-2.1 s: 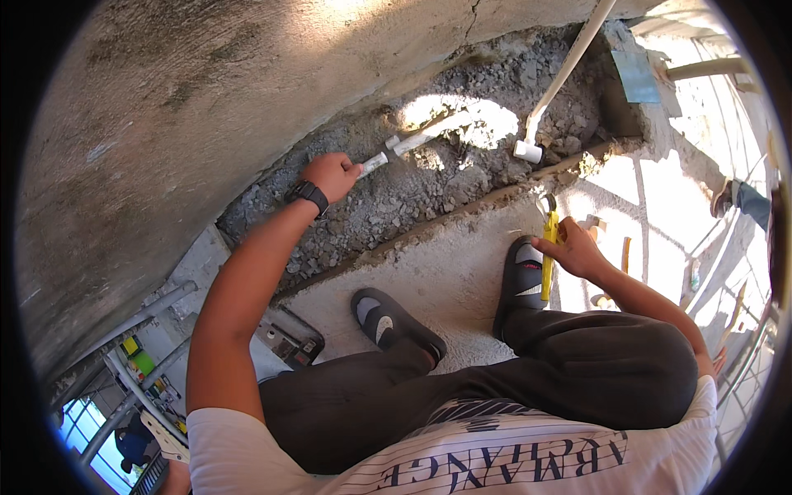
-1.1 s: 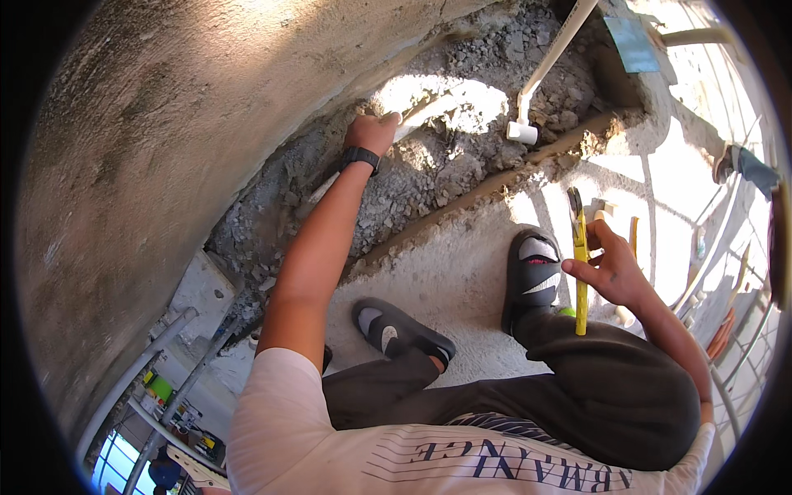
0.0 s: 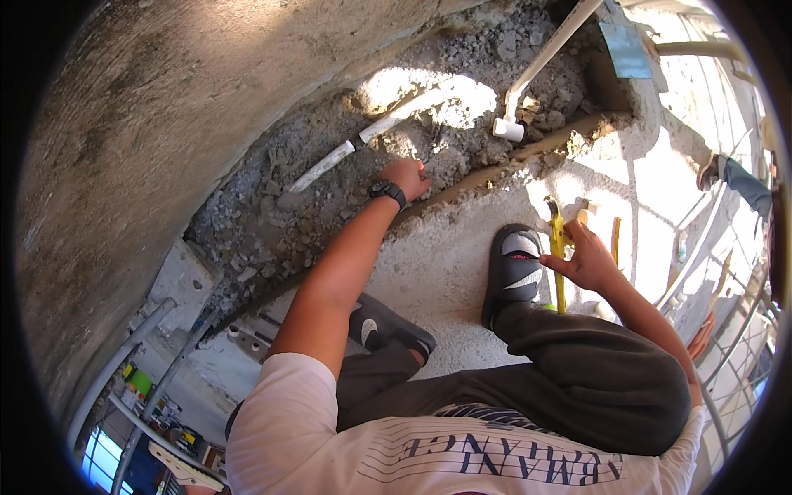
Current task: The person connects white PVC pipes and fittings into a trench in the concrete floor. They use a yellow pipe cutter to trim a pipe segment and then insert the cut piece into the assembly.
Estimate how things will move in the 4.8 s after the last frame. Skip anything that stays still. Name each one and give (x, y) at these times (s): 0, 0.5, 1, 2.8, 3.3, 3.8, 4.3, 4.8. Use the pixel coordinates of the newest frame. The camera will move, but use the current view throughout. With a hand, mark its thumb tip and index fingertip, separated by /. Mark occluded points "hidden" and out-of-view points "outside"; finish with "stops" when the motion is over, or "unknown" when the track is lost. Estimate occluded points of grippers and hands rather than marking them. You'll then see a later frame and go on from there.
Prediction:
yellow pipe cutter: (557, 247) (554, 235) (553, 231) (547, 241) stops
left hand: (422, 182)/(418, 178) (417, 179)/(419, 180) (422, 180)/(416, 178) (427, 184)/(427, 174) (443, 188)/(444, 182) (460, 185)/(457, 181) (364, 160)/(350, 147) (355, 152)/(342, 142)
right hand: (544, 261)/(566, 234) (538, 241)/(565, 222) (538, 237)/(564, 220) (539, 221)/(551, 209) (521, 197)/(512, 178) (464, 185)/(475, 180) (481, 172)/(487, 170) (504, 198)/(511, 196)

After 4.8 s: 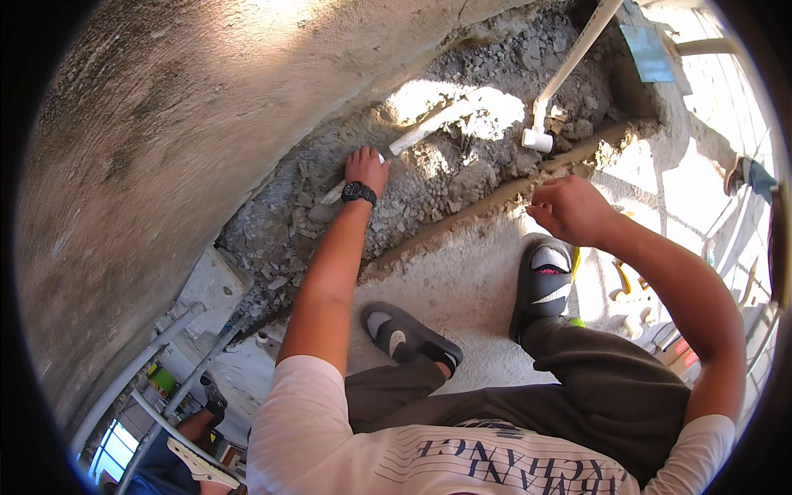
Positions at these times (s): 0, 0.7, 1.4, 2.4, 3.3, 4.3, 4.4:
short white PVC pipe: (343, 187) (364, 166) (363, 176) (369, 164) (351, 184) stops
left hand: (387, 164)/(374, 154) (388, 167)/(377, 159) (391, 164)/(382, 163) (391, 156)/(373, 167) (426, 300)/(394, 246) (407, 250)/(392, 249) (397, 213)/(383, 214)
right hand: (534, 212)/(541, 211) (540, 206)/(546, 204) (544, 198)/(549, 196) (538, 207)/(544, 204) (535, 248)/(538, 244) stops

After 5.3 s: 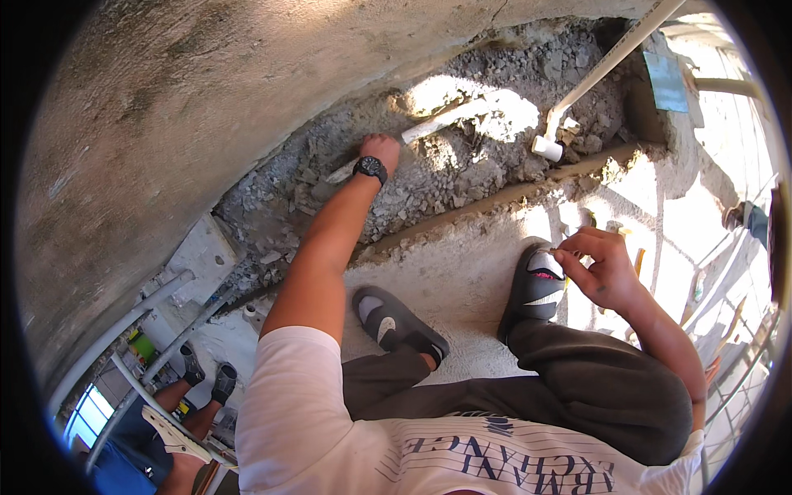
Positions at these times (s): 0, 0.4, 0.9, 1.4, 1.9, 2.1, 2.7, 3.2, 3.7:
yellow pipe cutter: (572, 268) (572, 268) (572, 268) (572, 268) (572, 268) (572, 268) (597, 243) (562, 195) (507, 193)
short white PVC pipe: (348, 170) (374, 150) (366, 157) (362, 163) stops
left hand: (396, 153)/(385, 149) (389, 152)/(378, 150) (362, 146)/(356, 148) (384, 185)/(369, 196) (479, 187)/(469, 188) (502, 208)/(494, 207) (611, 253)/(594, 242) (586, 213)/(567, 190) (529, 211)/(510, 188)
right hand: (561, 258)/(564, 258) (566, 263)/(568, 262) (566, 252)/(568, 251) (603, 212)/(606, 212) (588, 221)/(588, 215) (586, 227)/(584, 220) (622, 235)/(621, 227) (653, 182)/(650, 181) (565, 202)/(564, 193)

